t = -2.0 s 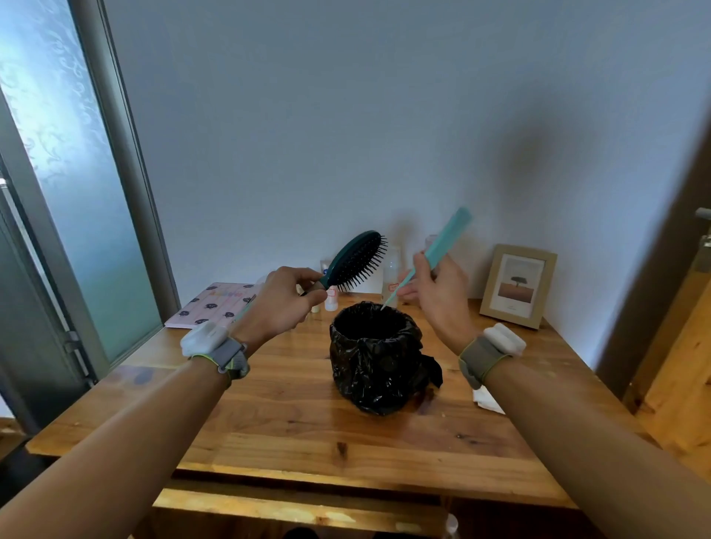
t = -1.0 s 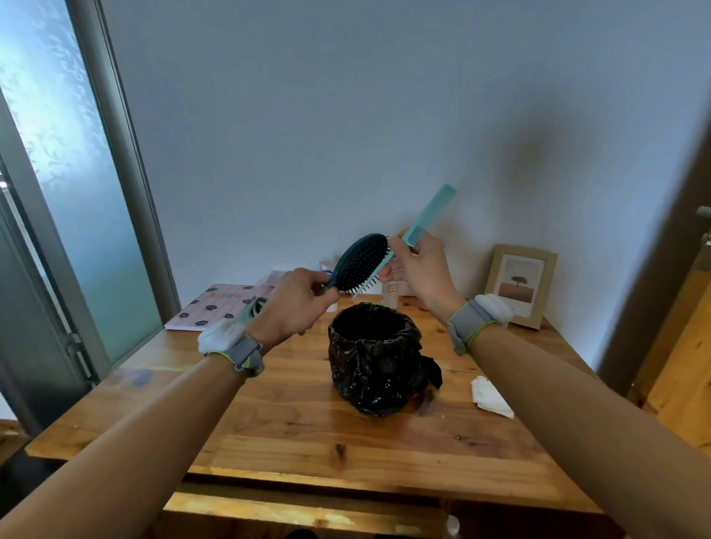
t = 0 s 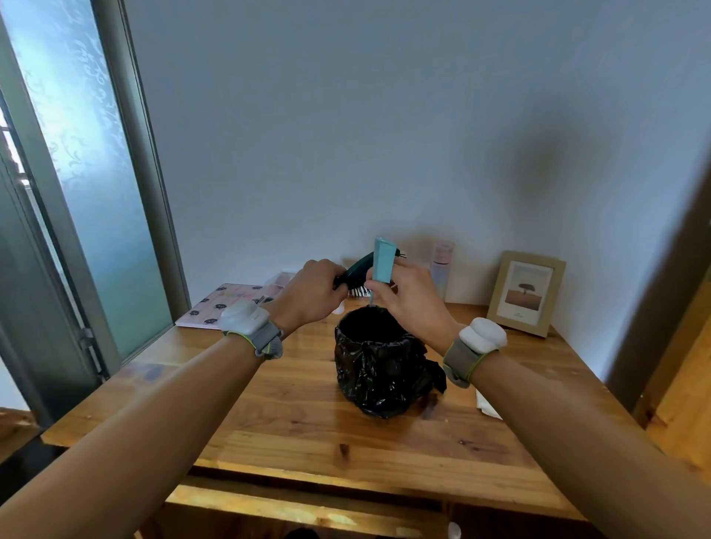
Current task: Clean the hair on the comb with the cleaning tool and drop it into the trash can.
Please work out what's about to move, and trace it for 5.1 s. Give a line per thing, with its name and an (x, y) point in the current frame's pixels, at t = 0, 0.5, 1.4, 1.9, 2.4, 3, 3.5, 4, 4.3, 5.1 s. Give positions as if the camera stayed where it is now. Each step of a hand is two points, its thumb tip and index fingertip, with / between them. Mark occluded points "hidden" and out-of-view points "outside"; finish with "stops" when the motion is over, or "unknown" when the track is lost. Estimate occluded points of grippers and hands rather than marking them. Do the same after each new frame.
teal tail comb: (382, 269) (431, 237) (445, 234) (388, 274) (383, 265) (429, 242) (430, 241) (474, 246) (460, 242) (435, 260)
left hand: (340, 286)/(339, 296) (339, 289)/(338, 301) (338, 290)/(339, 295) (338, 290)/(336, 299) (344, 290)/(341, 300) (336, 291)/(339, 297) (341, 290)/(351, 288) (332, 290)/(348, 284) stops
right hand: (368, 277)/(370, 280) (415, 236)/(408, 240) (426, 232)/(419, 238) (371, 280)/(372, 285) (368, 270)/(370, 270) (412, 246)/(409, 257) (412, 244)/(408, 251) (458, 244)/(449, 250) (441, 241)/(431, 247) (420, 264)/(415, 271)

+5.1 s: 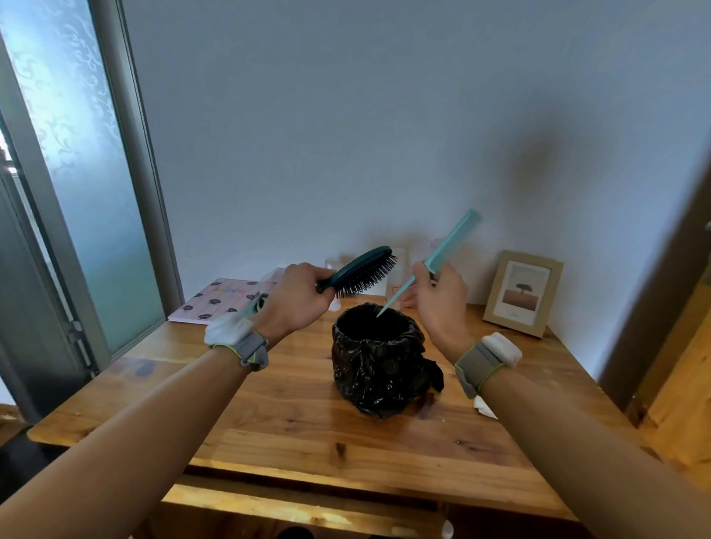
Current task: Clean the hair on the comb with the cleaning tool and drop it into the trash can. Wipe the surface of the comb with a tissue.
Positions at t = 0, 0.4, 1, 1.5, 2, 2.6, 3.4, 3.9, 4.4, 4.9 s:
dark green hairbrush: (342, 278) (347, 277) (338, 278) (340, 275) (344, 282) (334, 273) (286, 283) (273, 330) (276, 339) (317, 318)
teal tail comb: (435, 259) (412, 249) (410, 249) (366, 267) (395, 279) (433, 231) (325, 320) (294, 362) (299, 372) (309, 388)
left hand: (328, 287)/(345, 281) (335, 286)/(352, 280) (323, 288)/(328, 298) (330, 283)/(330, 295) (330, 291)/(337, 296) (323, 290)/(327, 297) (288, 294)/(291, 297) (277, 340)/(275, 344) (280, 347)/(278, 353) (319, 324)/(316, 325)
right hand: (421, 263)/(416, 270) (397, 251)/(391, 254) (391, 252)/(387, 260) (356, 272)/(357, 277) (384, 290)/(390, 295) (417, 242)/(411, 250) (322, 303)/(321, 306) (302, 356)/(300, 362) (314, 356)/(314, 359) (342, 324)/(334, 336)

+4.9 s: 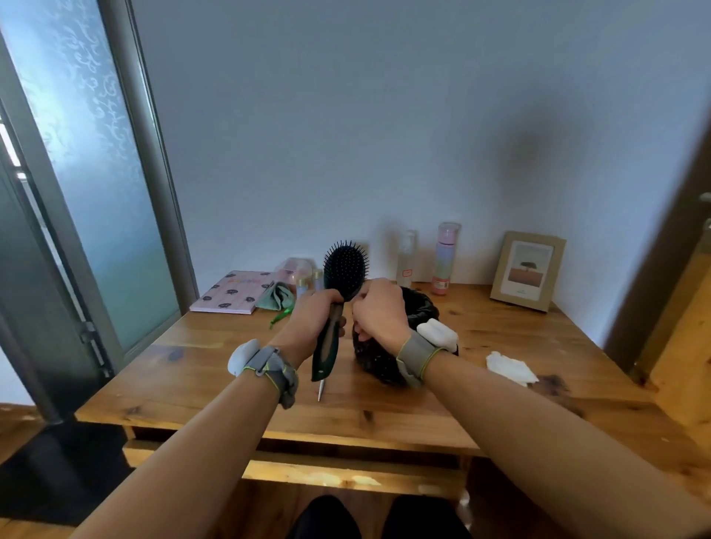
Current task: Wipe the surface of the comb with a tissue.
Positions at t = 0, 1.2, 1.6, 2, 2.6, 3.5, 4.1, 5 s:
dark green hairbrush: (339, 296) (469, 345) (469, 352) (466, 355) stops
small white tissue piece: hidden hidden (499, 332) (490, 348) (490, 353) (479, 353) (472, 359) (465, 355)
left hand: (341, 302)/(339, 303) (472, 352)/(471, 353) (472, 359)/(475, 361) (470, 361)/(476, 364) (469, 362)/(475, 364) (459, 356)/(473, 360) stops
right hand: (363, 300)/(356, 312) (505, 349)/(501, 352) (504, 325)/(501, 329) (496, 343)/(493, 336) (493, 348)/(479, 357) (475, 354)/(472, 353) (468, 358)/(475, 369) (478, 366)/(466, 355)

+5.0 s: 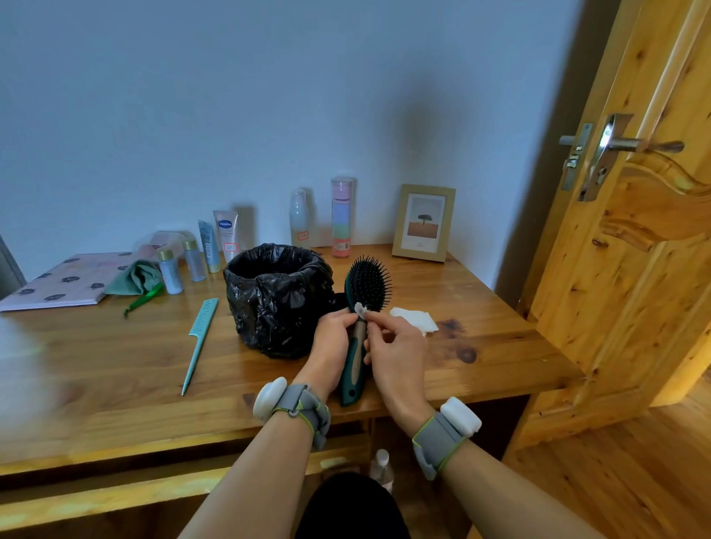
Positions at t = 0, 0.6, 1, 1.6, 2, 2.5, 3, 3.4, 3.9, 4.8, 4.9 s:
dark green hairbrush: (361, 311) (362, 312) (364, 311) (364, 312) (367, 314) (377, 318) (377, 322) (370, 330) (364, 331) (359, 314) (359, 314)
small white tissue piece: (360, 310) (360, 310) (383, 312) (379, 294) (376, 283) (372, 269) (370, 280) (370, 311) (362, 313) (346, 309) (350, 309)
left hand: (358, 317)/(374, 317) (356, 315)/(376, 309) (358, 316)/(376, 307) (357, 316)/(375, 302) (362, 318)/(380, 307) (374, 322)/(390, 309) (372, 323)/(388, 311) (368, 323)/(377, 320) (363, 323)/(376, 320) (354, 318)/(368, 316) (353, 318)/(368, 313)
right hand: (374, 319)/(362, 309) (377, 325)/(361, 305) (388, 312)/(378, 318) (392, 280)/(386, 283) (394, 273)/(388, 274) (377, 262)/(374, 264) (376, 264)/(365, 272) (373, 299)/(363, 298) (376, 308)/(357, 305) (386, 333)/(353, 304) (394, 329)/(358, 303)

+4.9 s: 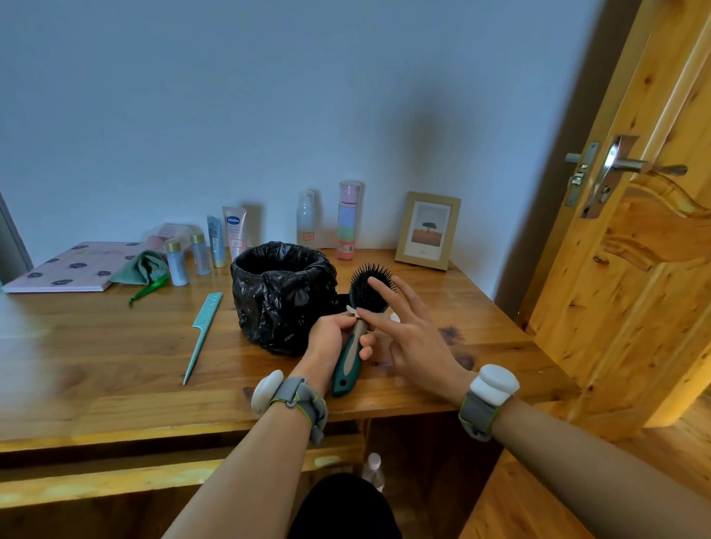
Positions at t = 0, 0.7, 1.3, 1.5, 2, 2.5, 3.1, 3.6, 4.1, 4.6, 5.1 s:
dark green hairbrush: (361, 316) (365, 314) (362, 330) (374, 317) stops
small white tissue piece: (352, 310) (348, 310) (353, 297) (358, 294) (372, 287) (367, 296) (384, 273) (403, 272) (387, 270) (367, 300) (398, 274)
left hand: (355, 320)/(369, 315) (360, 322)/(366, 319) (369, 319)/(383, 310) (376, 321)/(384, 307) (388, 328)/(384, 303) (392, 328)/(375, 287) (392, 330)/(369, 290) (393, 330)/(369, 291) (393, 331)/(367, 293) (391, 328)/(377, 289) (393, 328)/(367, 290)
right hand: (395, 333)/(361, 305) (381, 334)/(355, 311) (373, 318)/(368, 299) (387, 297)/(382, 291) (397, 294)/(378, 281) (406, 314)/(368, 286) (416, 293)/(385, 260) (439, 305)/(407, 264) (422, 297)/(389, 261) (412, 323)/(373, 291) (426, 314)/(400, 267)

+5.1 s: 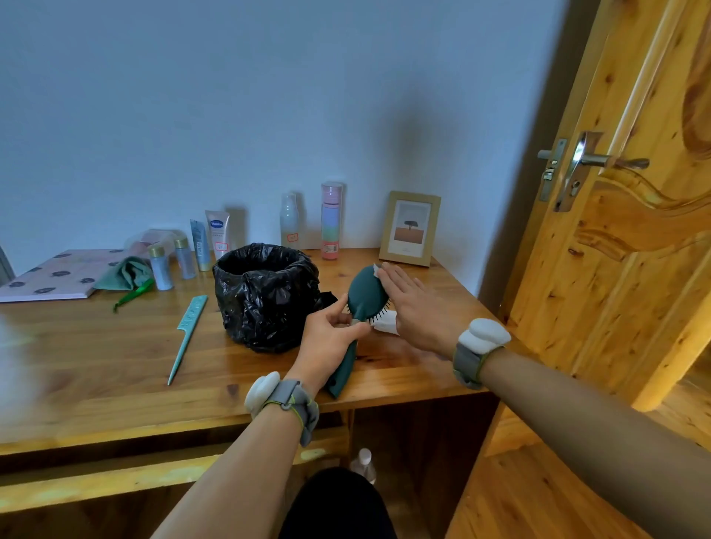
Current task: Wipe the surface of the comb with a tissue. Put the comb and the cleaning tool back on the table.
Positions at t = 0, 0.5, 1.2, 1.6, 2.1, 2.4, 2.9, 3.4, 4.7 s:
dark green hairbrush: (359, 313) (358, 312) (358, 296) (360, 290) (346, 285) (338, 273) (264, 228) (153, 254) (157, 306)
small white tissue piece: (377, 270) (360, 268) (353, 278) (387, 265) hidden hidden hidden hidden hidden
left hand: (372, 322)/(347, 287) (369, 321)/(348, 282) (367, 299)/(365, 303) (364, 288)/(360, 294) (344, 289)/(355, 297) (330, 277)/(349, 283) (282, 250)/(274, 248) (163, 270)/(157, 284) (163, 317)/(139, 326)
right hand: (405, 308)/(379, 264) (395, 295)/(365, 256) (383, 291)/(360, 273) (399, 270)/(393, 267) (396, 312)/(390, 305) (379, 296)/(379, 289) (302, 238)/(288, 238) (183, 267)/(179, 273) (181, 320)/(185, 321)

